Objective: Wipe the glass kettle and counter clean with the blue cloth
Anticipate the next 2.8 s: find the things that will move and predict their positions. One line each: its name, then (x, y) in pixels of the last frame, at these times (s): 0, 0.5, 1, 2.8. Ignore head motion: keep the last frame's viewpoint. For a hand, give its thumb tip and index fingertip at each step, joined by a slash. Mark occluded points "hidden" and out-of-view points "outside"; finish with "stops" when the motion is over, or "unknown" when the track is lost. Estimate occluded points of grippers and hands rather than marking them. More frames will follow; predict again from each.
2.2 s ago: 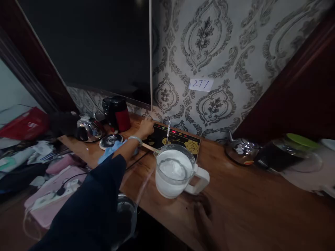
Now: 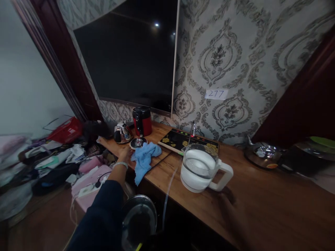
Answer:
round white kettle lid with steel underside: (138, 143) hidden hidden (213, 225)
right hand: (221, 192)/(218, 187) (220, 192)/(218, 187) (221, 192)/(218, 186) (233, 232)/(218, 221)

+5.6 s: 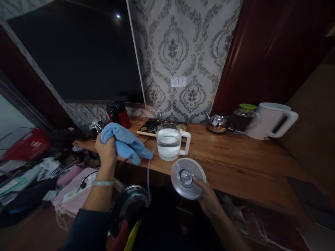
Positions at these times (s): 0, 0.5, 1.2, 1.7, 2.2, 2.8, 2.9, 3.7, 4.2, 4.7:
round white kettle lid with steel underside: (188, 178) (182, 175) (180, 179) (183, 178) (177, 174) (168, 165) (168, 165) (170, 166) (176, 167) (173, 173)
blue cloth: (125, 143) (131, 147) stops
left hand: (126, 139)/(122, 130) (162, 163)/(167, 160) (173, 173)/(176, 172) (175, 172)/(179, 170) (171, 168)/(175, 164) (163, 161)/(170, 156) (163, 161)/(170, 156) (166, 162)/(169, 154) (171, 171)/(173, 177) (174, 179)/(171, 169)
right hand: (192, 175)/(188, 171) (194, 166)/(185, 165) (191, 168)/(184, 166) (196, 165)/(187, 166) (200, 167)/(191, 162) (195, 172)/(188, 168) (194, 173)/(187, 168) (182, 182)/(185, 165) (188, 173)/(185, 171) (182, 176)/(181, 178)

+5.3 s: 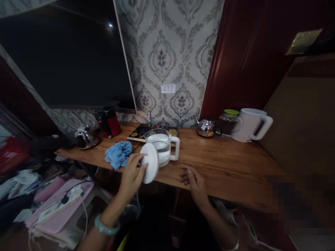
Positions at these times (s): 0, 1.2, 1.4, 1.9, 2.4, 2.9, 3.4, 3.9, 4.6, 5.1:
round white kettle lid with steel underside: (149, 162) (159, 133) (159, 133) (160, 134) (160, 134) (160, 135) (160, 135) (160, 135) (159, 136) (165, 139)
left hand: (147, 164)/(148, 156) (157, 132)/(160, 131) (157, 132)/(160, 131) (158, 133)/(160, 134) (158, 134)/(160, 134) (162, 134)/(161, 130) (162, 135)/(161, 130) (153, 132)/(153, 127) (156, 155)/(151, 145) (145, 153)/(142, 144)
right hand: (188, 169)/(181, 168) (202, 164)/(195, 166) (202, 164)/(195, 166) (202, 164)/(195, 166) (201, 164)/(195, 167) (201, 165)/(195, 168) (201, 165)/(196, 170) (196, 163)/(194, 164) (176, 146)/(177, 144) (182, 152)/(183, 150)

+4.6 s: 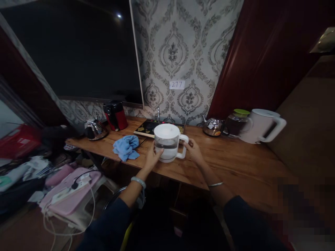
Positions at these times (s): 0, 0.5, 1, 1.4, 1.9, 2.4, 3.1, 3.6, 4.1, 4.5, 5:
glass kettle with white handle: (167, 145) (172, 148) (172, 147) stops
round white kettle lid with steel underside: (167, 131) (173, 134) (173, 133) (173, 132) (173, 132) (173, 127) (174, 131) stops
blue cloth: (126, 147) (126, 147) (138, 144) (151, 141) (164, 156) (170, 143) (168, 162) (164, 133) (158, 145) (178, 168) (196, 168)
left hand: (163, 149)/(158, 140) (152, 147)/(149, 138) unknown
right hand: (183, 142)/(184, 141) (189, 148)/(190, 147) (187, 148)/(185, 148) (190, 142)/(187, 141) (191, 139)/(189, 147) (192, 139)/(188, 145) (191, 140)/(189, 146) (191, 140)/(188, 146) (192, 140)/(189, 146) (191, 139)/(188, 144) (196, 169)/(196, 159)

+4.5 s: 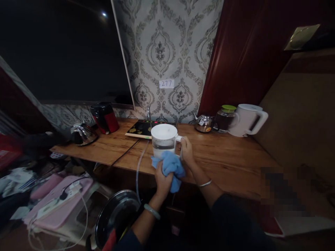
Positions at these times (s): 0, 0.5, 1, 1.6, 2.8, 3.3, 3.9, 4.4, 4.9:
round white kettle lid with steel underside: (164, 131) (164, 131) (166, 130) (167, 130) (163, 131) (157, 133) stops
blue cloth: (170, 167) (187, 166) (170, 157) (186, 168) (193, 171) (199, 158) (169, 157) (180, 148) (172, 153)
left hand: (171, 169)/(168, 160) (188, 165)/(188, 152) (165, 133)/(163, 126) (166, 133)/(162, 126) (181, 142)/(183, 147) (153, 147)/(162, 157) (150, 149)/(159, 156) (152, 150)/(158, 157) (158, 155)/(155, 151)
right hand: (182, 137)/(179, 143) (187, 167)/(188, 156) (173, 164)/(173, 147) (195, 173)/(191, 158) (198, 175)/(196, 166) (202, 157)/(203, 150) (171, 165)/(164, 153) (184, 148)/(187, 138) (172, 148)/(171, 146)

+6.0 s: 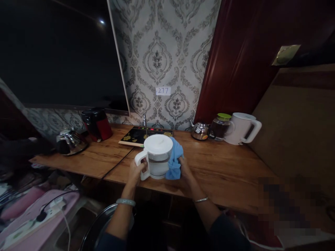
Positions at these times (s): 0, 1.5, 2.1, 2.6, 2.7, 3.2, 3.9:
blue cloth: (175, 158) (180, 177) (180, 148) (174, 174) (175, 175) (166, 181) (157, 167)
right hand: (176, 155)/(173, 157) (181, 183)/(175, 174) (183, 147)/(179, 145) (174, 168)/(173, 167) (176, 168)/(174, 163) (167, 188)/(162, 175) (155, 183)/(151, 172)

